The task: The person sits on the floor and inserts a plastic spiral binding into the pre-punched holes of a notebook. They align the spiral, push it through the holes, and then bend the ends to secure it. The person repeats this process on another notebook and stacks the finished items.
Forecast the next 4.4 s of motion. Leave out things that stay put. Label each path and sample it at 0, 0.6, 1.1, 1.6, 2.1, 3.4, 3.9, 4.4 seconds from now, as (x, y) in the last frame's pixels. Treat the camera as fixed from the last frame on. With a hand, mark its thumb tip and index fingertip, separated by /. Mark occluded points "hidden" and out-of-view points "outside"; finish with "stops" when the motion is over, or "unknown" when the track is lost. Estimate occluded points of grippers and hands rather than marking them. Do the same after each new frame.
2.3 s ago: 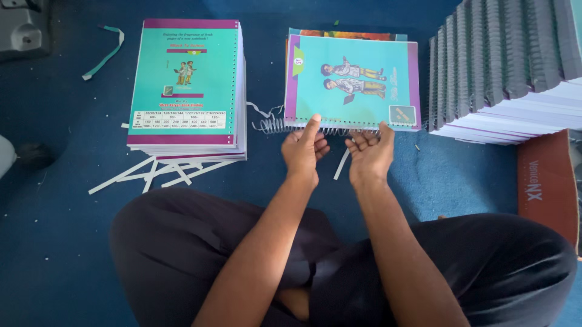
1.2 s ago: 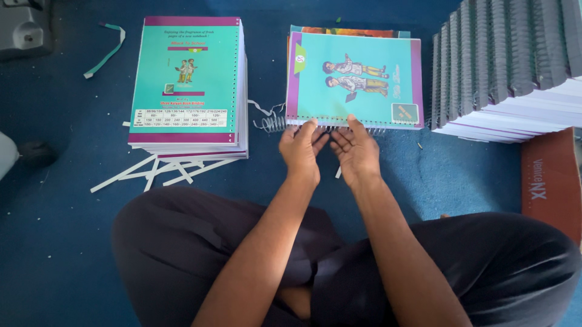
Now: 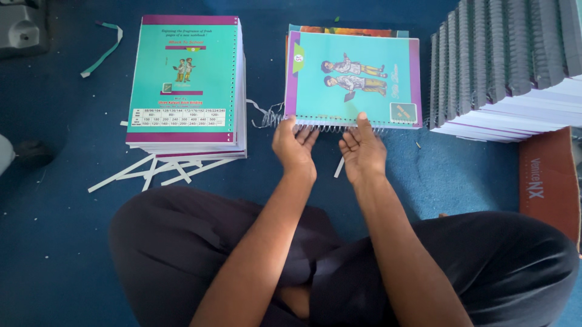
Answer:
left hand: (290, 117)/(296, 115) (303, 113)/(305, 116) (317, 113)/(316, 120) (307, 113)/(306, 123) (305, 110)/(310, 123) (299, 111)/(300, 125) (323, 118)/(317, 120) (313, 118)/(305, 113)
right hand: (363, 114)/(359, 123) (370, 113)/(353, 129) (378, 119)/(359, 124) (390, 123)/(363, 127) (398, 125)/(370, 126) (392, 120)/(376, 124) (376, 117)/(363, 119) (360, 111)/(355, 118)

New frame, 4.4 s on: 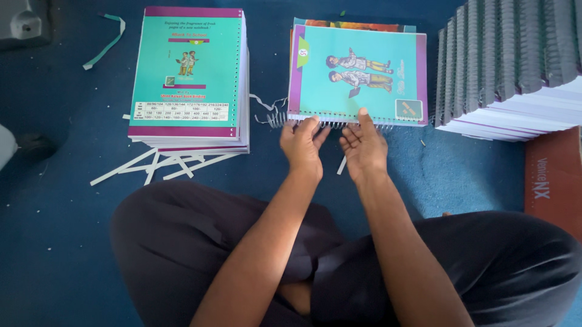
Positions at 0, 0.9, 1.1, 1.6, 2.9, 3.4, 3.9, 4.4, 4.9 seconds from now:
left hand: (315, 115)/(307, 110) (302, 116)/(286, 116) (304, 110)/(290, 118) (325, 117)/(322, 113) (304, 111)/(306, 112) (298, 108)/(305, 116) (298, 105)/(299, 121) (296, 111)/(299, 111) (301, 117)/(292, 110)
right hand: (363, 109)/(357, 117) (350, 115)/(346, 118) (347, 119)/(345, 115) (353, 113)/(347, 117) (373, 115)/(377, 120) (380, 118)/(368, 123) (399, 122)/(375, 124) (398, 120)/(380, 124) (402, 117)/(386, 119)

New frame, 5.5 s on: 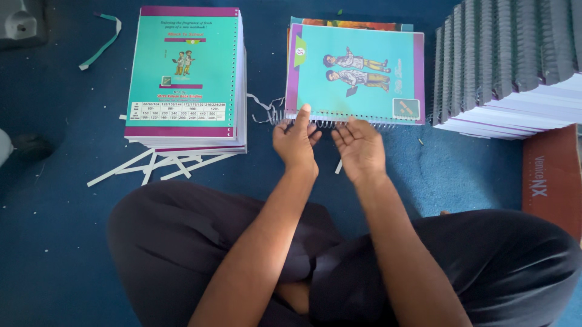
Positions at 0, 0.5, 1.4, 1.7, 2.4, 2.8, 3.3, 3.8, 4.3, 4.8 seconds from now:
left hand: (307, 108)/(293, 117) (330, 115)/(312, 107) (304, 113)/(304, 111) (300, 108)/(302, 112) (322, 115)/(313, 111) (330, 114)/(323, 117) (340, 122)/(330, 116) (312, 111)/(317, 112) (294, 109)/(297, 108) (290, 102)/(302, 104)
right hand: (354, 117)/(351, 115) (356, 112)/(347, 117) (355, 117)/(348, 118) (374, 120)/(365, 118) (379, 111)/(374, 117) (367, 119)/(365, 117) (366, 112)/(363, 120) (374, 115)/(365, 119) (375, 111)/(366, 121) (373, 119)/(368, 116)

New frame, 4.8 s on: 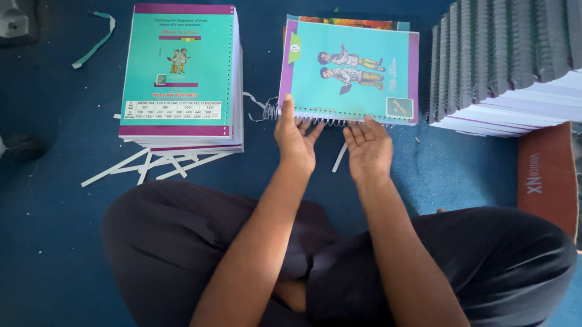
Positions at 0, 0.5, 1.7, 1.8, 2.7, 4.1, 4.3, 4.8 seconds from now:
left hand: (287, 101)/(299, 103) (305, 103)/(304, 114) (287, 108)/(294, 106) (288, 108)/(293, 106) (318, 110)/(314, 112) (292, 101)/(293, 113) (297, 108)/(296, 107) (305, 103)/(306, 114)
right hand: (371, 117)/(366, 114) (379, 108)/(362, 120) (396, 117)/(376, 119) (396, 115)/(374, 119) (350, 117)/(352, 118) (388, 118)/(371, 119) (389, 115)/(372, 120) (382, 115)/(370, 118)

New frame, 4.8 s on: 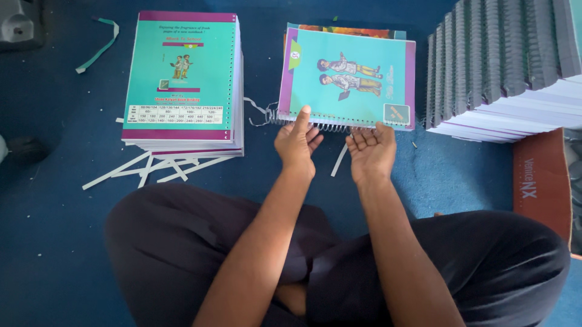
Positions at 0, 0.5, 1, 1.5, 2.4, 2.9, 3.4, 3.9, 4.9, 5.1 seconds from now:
left hand: (306, 108)/(307, 119) (299, 108)/(301, 117) (325, 115)/(322, 115) (330, 116)/(329, 125) (299, 108)/(300, 123) (300, 109)/(302, 116) (288, 116)/(294, 114) (291, 104)/(299, 115) (312, 114)/(314, 113) (311, 114)/(311, 113)
right hand: (383, 121)/(370, 123) (390, 118)/(372, 125) (388, 116)/(376, 127) (387, 122)/(370, 126) (397, 126)/(372, 126) (400, 125)/(380, 128) (404, 116)/(380, 126) (403, 120)/(385, 124) (360, 117)/(361, 121) (362, 115)/(354, 119)

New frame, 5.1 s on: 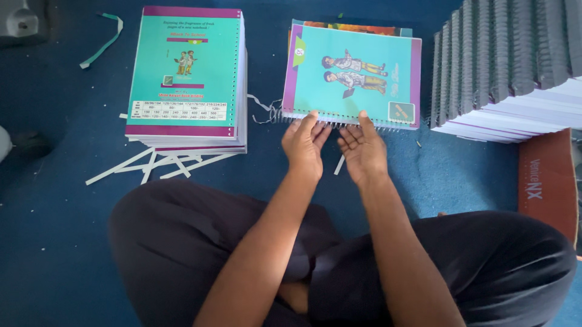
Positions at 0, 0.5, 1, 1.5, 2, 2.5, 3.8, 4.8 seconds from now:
left hand: (312, 114)/(312, 113) (302, 108)/(307, 111) (298, 106)/(301, 120) (323, 117)/(320, 118) (302, 112)/(306, 112) (303, 107)/(303, 119) (332, 118)/(327, 117) (304, 111)/(309, 110)
right hand: (363, 115)/(355, 119) (354, 116)/(354, 120) (371, 123)/(366, 121) (376, 115)/(361, 125) (377, 119)/(378, 121) (381, 123)/(378, 120) (387, 116)/(379, 123) (410, 119)/(392, 124)

